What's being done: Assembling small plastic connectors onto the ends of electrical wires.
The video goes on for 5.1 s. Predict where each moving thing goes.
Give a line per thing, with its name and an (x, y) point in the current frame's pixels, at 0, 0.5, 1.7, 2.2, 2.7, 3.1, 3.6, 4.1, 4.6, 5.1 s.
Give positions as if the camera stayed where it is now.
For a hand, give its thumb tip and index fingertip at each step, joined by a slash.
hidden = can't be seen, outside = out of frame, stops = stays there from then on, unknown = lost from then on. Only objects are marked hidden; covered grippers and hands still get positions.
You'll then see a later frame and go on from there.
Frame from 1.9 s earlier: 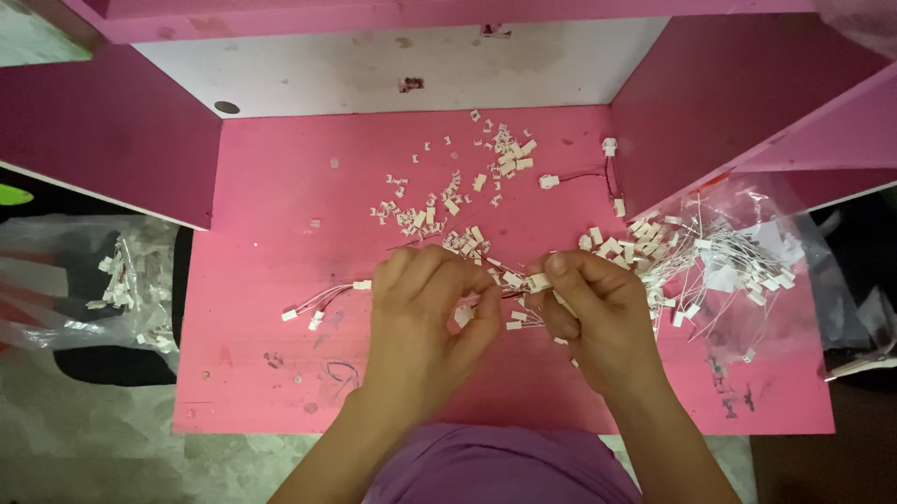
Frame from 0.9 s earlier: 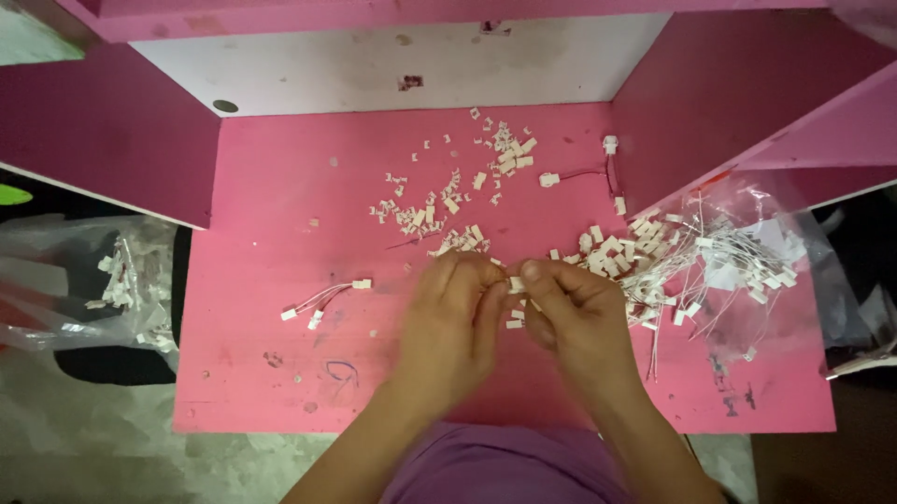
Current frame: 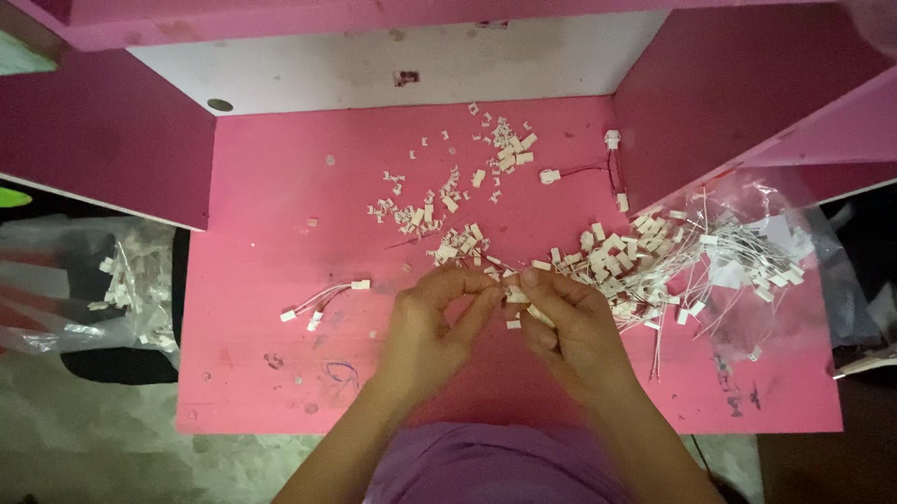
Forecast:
red and white wire harness with white connectors: (512, 294) (492, 318) (509, 299) (502, 300) (334, 302) stops
red wire lead with white plug: hidden hidden hidden hidden hidden hidden (476, 315) (473, 333) (461, 356) (459, 359)
left hand: (490, 295)/(494, 287) (434, 251)/(436, 251) (494, 300)/(501, 285) (499, 306)/(500, 289) (398, 258)/(399, 252) (436, 266)/(431, 259) (472, 301)/(477, 292) (472, 280)/(483, 279) (501, 305)/(499, 307) (492, 299)/(490, 308)
right hand: (536, 274)/(511, 285) (528, 292)/(513, 304) (530, 276)/(536, 296) (513, 285)/(516, 300) (521, 299)/(514, 293) (526, 287)/(531, 272) (487, 309)/(480, 319) (495, 329)/(483, 330) (526, 276)/(509, 281) (521, 273)/(506, 274)

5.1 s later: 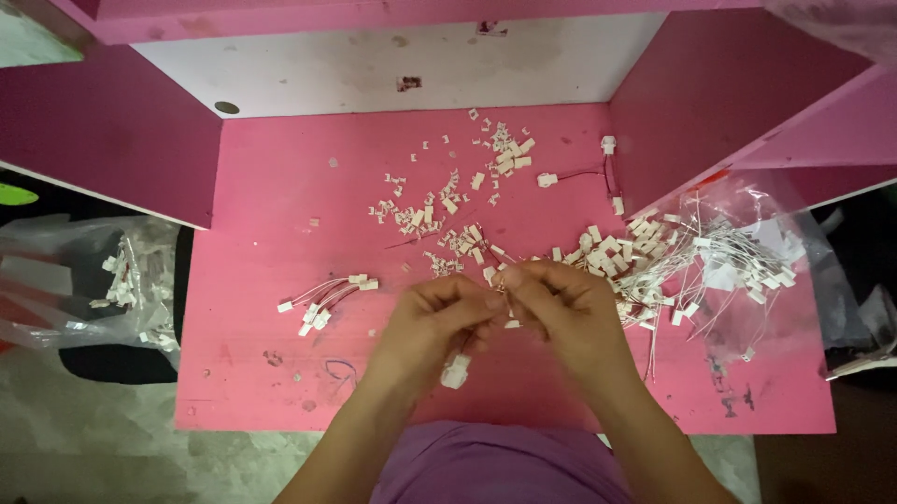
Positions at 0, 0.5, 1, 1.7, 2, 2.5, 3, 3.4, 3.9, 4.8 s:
red wire lead with white plug: (458, 360) (446, 369) (448, 370) (441, 367) (442, 368) (441, 356) (440, 345) (439, 337) (469, 364) (453, 378)
small white connector housing: hidden (513, 287) (517, 294) (514, 287) (514, 289) (504, 299) (501, 292) (509, 289) (510, 328) (495, 326)
left hand: (491, 301)/(489, 310) (478, 319)/(475, 329) (486, 316)/(477, 325) (480, 315)/(473, 323) (475, 310)/(471, 321) (480, 316)/(479, 322) (478, 306)/(474, 316) (476, 298)/(486, 302) (413, 283)/(410, 289) (480, 318)/(485, 293)
right hand: (520, 276)/(504, 277) (536, 300)/(517, 268) (538, 292)/(519, 270) (531, 288)/(510, 270) (531, 290)/(510, 269) (509, 300)/(496, 282) (509, 294)/(495, 276) (516, 286)/(502, 272) (512, 320)/(508, 322) (499, 307)/(487, 307)

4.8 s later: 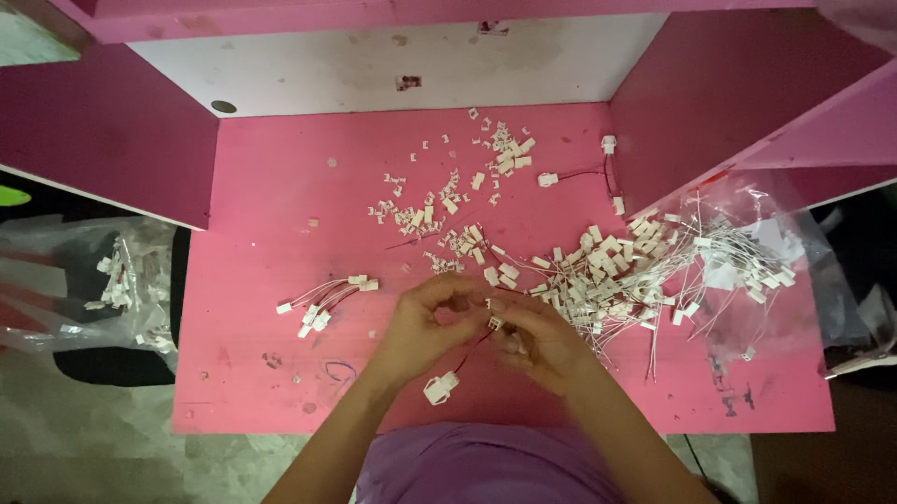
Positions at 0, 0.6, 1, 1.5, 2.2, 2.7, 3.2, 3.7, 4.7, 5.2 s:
red wire lead with white plug: (453, 375) (462, 317) (491, 349) (518, 377) (515, 347) (457, 362) (454, 374) hidden hidden hidden
small white connector housing: (495, 323) (498, 299) (506, 310) (551, 345) (556, 329) (513, 327) (505, 332) hidden hidden hidden
white wire lead with small plug: hidden hidden hidden hidden hidden (516, 266) (514, 255) (510, 280) (535, 294) (525, 291)
left hand: (480, 315)/(485, 290) (485, 315)/(485, 289) (499, 319)/(499, 301) (505, 276)/(504, 275) (489, 260)/(496, 249) (511, 287)/(512, 290) (508, 275)/(514, 271) (508, 257)/(512, 261) (525, 300)/(520, 311) (514, 319)/(504, 326)
right hand: (498, 304)/(487, 304) (516, 288)/(507, 290) (515, 304)/(511, 310) (549, 330)/(541, 331) (556, 317)/(554, 290) (512, 310)/(502, 307) (499, 313)/(488, 315) (557, 278)/(540, 268) (562, 277)/(550, 274) (567, 275)/(548, 282)

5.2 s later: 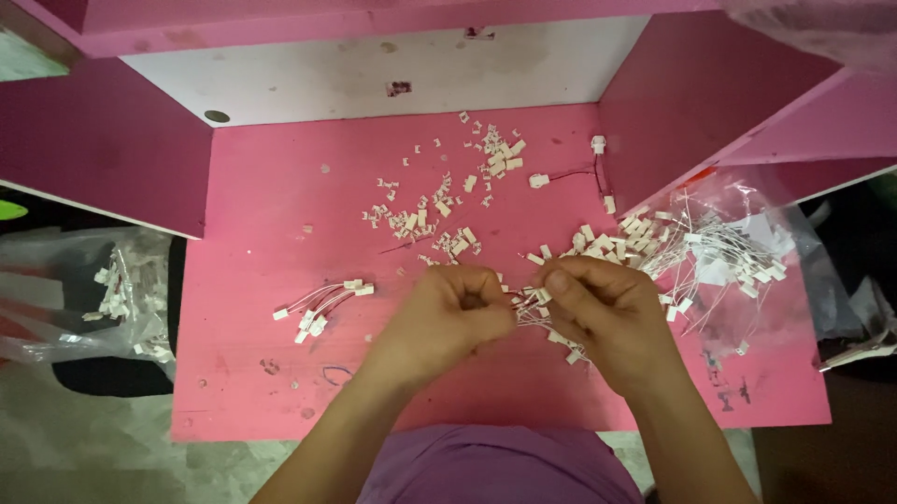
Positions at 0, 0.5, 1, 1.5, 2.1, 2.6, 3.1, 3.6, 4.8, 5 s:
red wire lead with white plug: hidden hidden hidden (503, 364) (477, 357) (458, 342) (453, 361) (460, 319) (325, 333) (325, 333)
small white connector housing: hidden hidden (520, 300) (527, 336) (499, 328) (485, 320) (490, 336) (495, 306) (365, 306) (365, 306)
white wire lead with small plug: (514, 294) (511, 298) (503, 333) (497, 360) (467, 351) (449, 361) (429, 372) (465, 312) hidden hidden
left hand: (504, 322)/(495, 330) (504, 314)/(489, 326) (504, 303)/(498, 316) (422, 280)/(426, 280) (430, 280)/(428, 282) (470, 298)/(471, 292) (481, 327)/(495, 305) (486, 316)/(491, 294) (459, 287)/(461, 289) (464, 278)/(471, 277)
right hand: (556, 276)/(537, 284) (535, 293)/(521, 294) (531, 286)/(516, 291) (524, 321)/(525, 335) (498, 310)/(498, 327) (484, 306)/(481, 319) (492, 320)/(479, 325) (512, 297)/(503, 297) (490, 290)/(498, 281) (478, 310)/(486, 289)

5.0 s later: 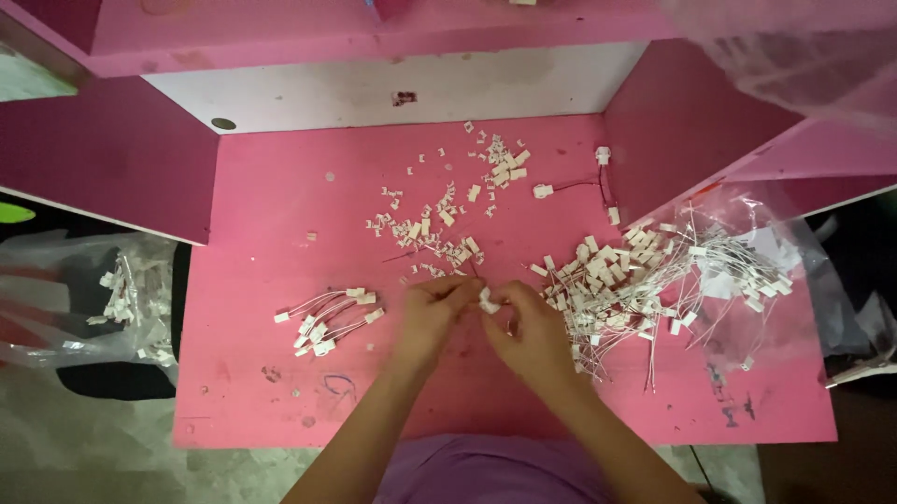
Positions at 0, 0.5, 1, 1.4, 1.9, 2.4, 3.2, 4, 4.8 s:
red wire lead with white plug: (486, 300) (476, 318) (498, 292) (498, 293) (449, 351) hidden hidden hidden (470, 377)
small white connector housing: hidden hidden hidden hidden (521, 307) (524, 300) (515, 308) (505, 309) (491, 343)
left hand: (474, 286)/(481, 285) (473, 269)/(485, 267) (502, 301)/(506, 294) (507, 308)/(506, 308) (474, 310)/(474, 316) (491, 334)/(484, 338) (486, 328)/(478, 335) (491, 315)/(488, 328) (458, 314)/(460, 315)
right hand: (487, 318)/(495, 297) (483, 333)/(484, 324) (529, 283)/(520, 278) (525, 281)/(514, 281) (535, 304)/(515, 270) (546, 292)/(527, 290) (529, 301)/(515, 290) (517, 304)/(504, 296) (492, 331)/(489, 341)

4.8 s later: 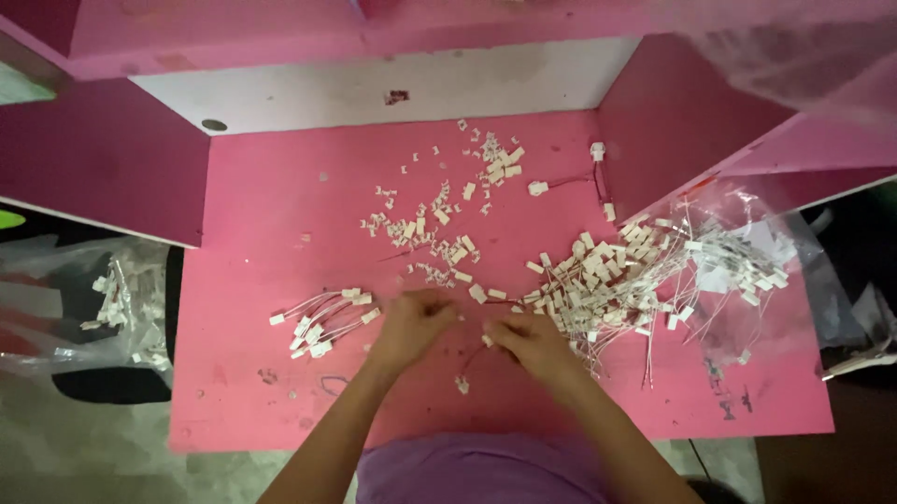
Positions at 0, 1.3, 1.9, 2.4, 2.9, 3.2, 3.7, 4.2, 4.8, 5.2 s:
red wire lead with white plug: (467, 375) hidden hidden hidden (537, 383) (548, 379) (479, 396) (458, 418) (503, 367) (507, 387)
small white connector housing: (488, 340) (496, 324) (497, 322) (508, 346) (582, 366) (584, 363) (540, 356) (516, 382) (558, 337) (551, 360)
white wire lead with small plug: hidden hidden hidden hidden hidden hidden (538, 303) (504, 318) (513, 316) (520, 328)
left hand: (454, 312)/(456, 313) (486, 335)/(495, 315) (488, 335)/(494, 310) (499, 353)/(495, 342) (576, 305)/(585, 293) (541, 299)/(543, 288) (510, 339)/(512, 323) (509, 302)/(519, 303) (515, 304)/(527, 306) (514, 309)/(522, 312)
right hand: (488, 328)/(486, 338) (514, 319)/(508, 319) (514, 316)/(511, 320) (518, 341)/(513, 342) (583, 355)/(581, 337) (584, 346)/(593, 318) (537, 337)/(525, 342) (508, 362)/(504, 374) (555, 310)/(538, 290) (549, 341)/(532, 315)

